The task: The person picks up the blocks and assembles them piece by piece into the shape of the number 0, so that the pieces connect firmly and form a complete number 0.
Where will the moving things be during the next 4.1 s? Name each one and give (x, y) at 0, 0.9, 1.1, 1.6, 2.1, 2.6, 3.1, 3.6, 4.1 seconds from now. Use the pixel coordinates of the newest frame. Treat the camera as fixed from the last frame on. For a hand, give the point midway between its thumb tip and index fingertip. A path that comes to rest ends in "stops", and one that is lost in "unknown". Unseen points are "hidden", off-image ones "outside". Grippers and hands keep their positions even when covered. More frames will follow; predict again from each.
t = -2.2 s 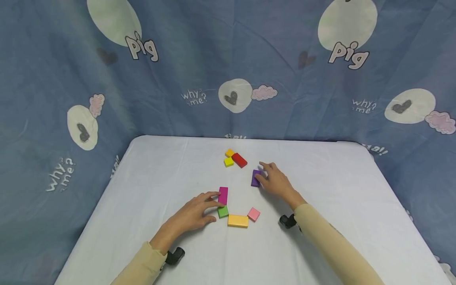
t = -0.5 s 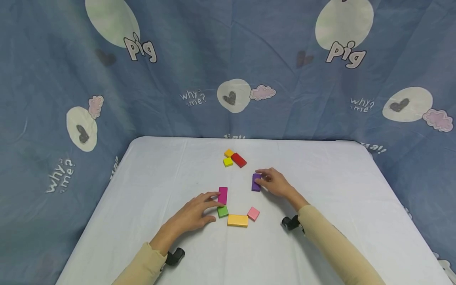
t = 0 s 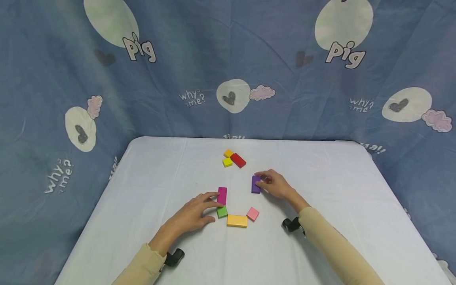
purple rectangular block: (256, 184) (256, 187) (255, 188) (255, 189) (255, 192) (255, 194) (254, 196) stops
right hand: (249, 178) (249, 181) (249, 182) (249, 183) (248, 186) (248, 187) (249, 190) unknown

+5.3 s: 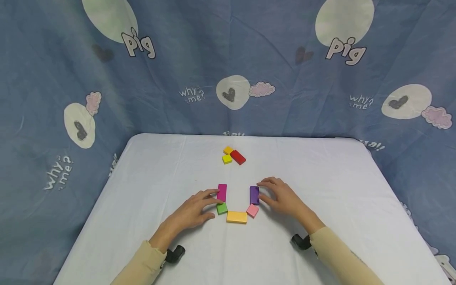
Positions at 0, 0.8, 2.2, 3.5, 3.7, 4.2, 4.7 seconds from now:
small yellow square block: (227, 159) (227, 159) (227, 161) (225, 167) (225, 169) (225, 172) (226, 176)
left hand: (212, 210) (210, 191) (218, 171) (220, 165) (220, 167) (219, 169) (220, 174)
right hand: (251, 191) (247, 214) stops

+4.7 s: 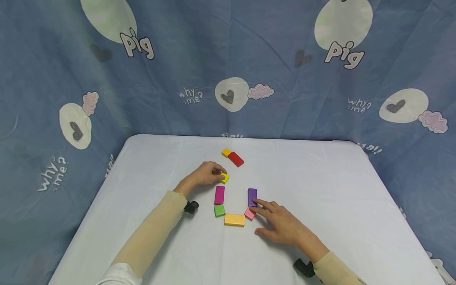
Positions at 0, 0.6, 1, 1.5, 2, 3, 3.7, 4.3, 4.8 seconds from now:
left hand: (219, 176) (219, 178) (219, 179) (219, 179) (218, 172) (215, 188) (213, 206) stops

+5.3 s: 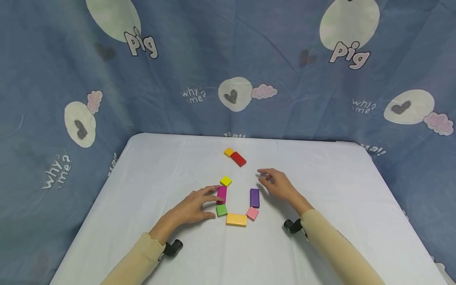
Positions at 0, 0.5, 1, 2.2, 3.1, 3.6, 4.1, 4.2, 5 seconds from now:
small orange square block: (229, 152) (229, 152) (229, 152) (228, 153) (235, 160) (237, 163) (240, 167) (241, 167) (248, 174)
right hand: (251, 175) (244, 169) (237, 167) (226, 158) (231, 165) (230, 164) (232, 168) (233, 168) (240, 172)

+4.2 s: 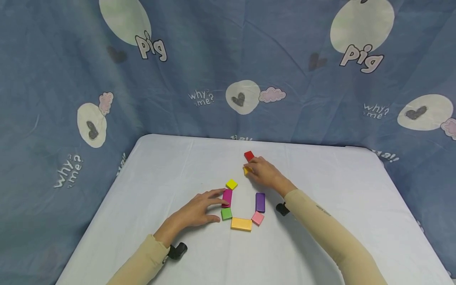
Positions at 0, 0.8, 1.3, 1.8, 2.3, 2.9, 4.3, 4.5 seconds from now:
small orange square block: (247, 170) (254, 177) (256, 182) (257, 183) stops
right hand: (239, 171) (246, 175) (248, 178) (249, 179) (249, 180) (250, 178) (250, 183) (250, 184)

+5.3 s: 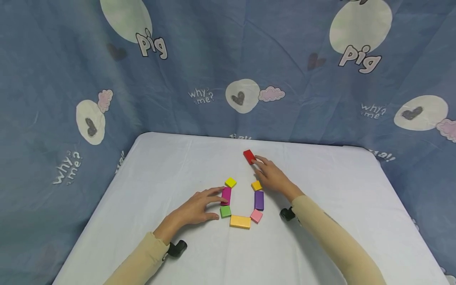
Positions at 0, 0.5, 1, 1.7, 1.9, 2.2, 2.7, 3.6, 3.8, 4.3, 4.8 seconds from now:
red rectangular block: (250, 157) (251, 159) (252, 161) (251, 163) (251, 163) (250, 164) (248, 166) (246, 172) (246, 172) (245, 175) (245, 177)

